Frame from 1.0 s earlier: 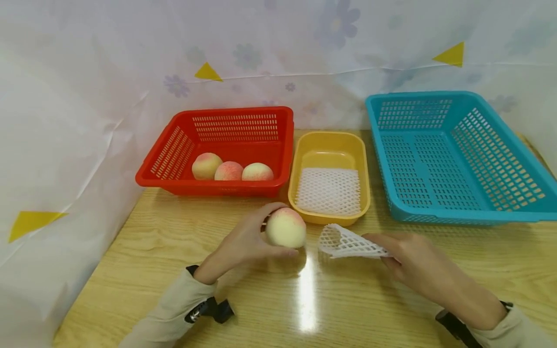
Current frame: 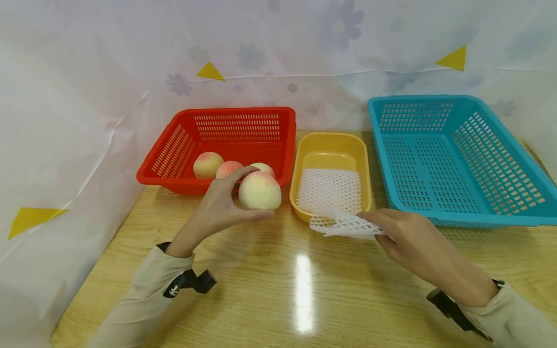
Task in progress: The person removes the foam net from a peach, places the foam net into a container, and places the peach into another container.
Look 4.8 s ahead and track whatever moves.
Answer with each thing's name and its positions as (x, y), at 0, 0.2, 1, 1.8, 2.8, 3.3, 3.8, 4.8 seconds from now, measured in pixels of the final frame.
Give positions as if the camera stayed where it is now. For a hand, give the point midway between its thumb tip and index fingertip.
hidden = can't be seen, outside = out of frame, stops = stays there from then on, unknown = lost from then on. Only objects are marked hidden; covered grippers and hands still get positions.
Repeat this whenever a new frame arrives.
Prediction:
pale yellow-pink peach: (259, 191) (257, 190) (252, 180) (204, 155) (180, 159) (188, 172) stops
white foam net: (343, 224) (343, 222) (340, 209) (332, 183) (325, 182) (328, 187) stops
left hand: (268, 193) (266, 191) (260, 182) (208, 150) (184, 156) (188, 162) (189, 162) unknown
right hand: (369, 226) (369, 221) (365, 207) (354, 181) (336, 182) (319, 195) (315, 201) unknown

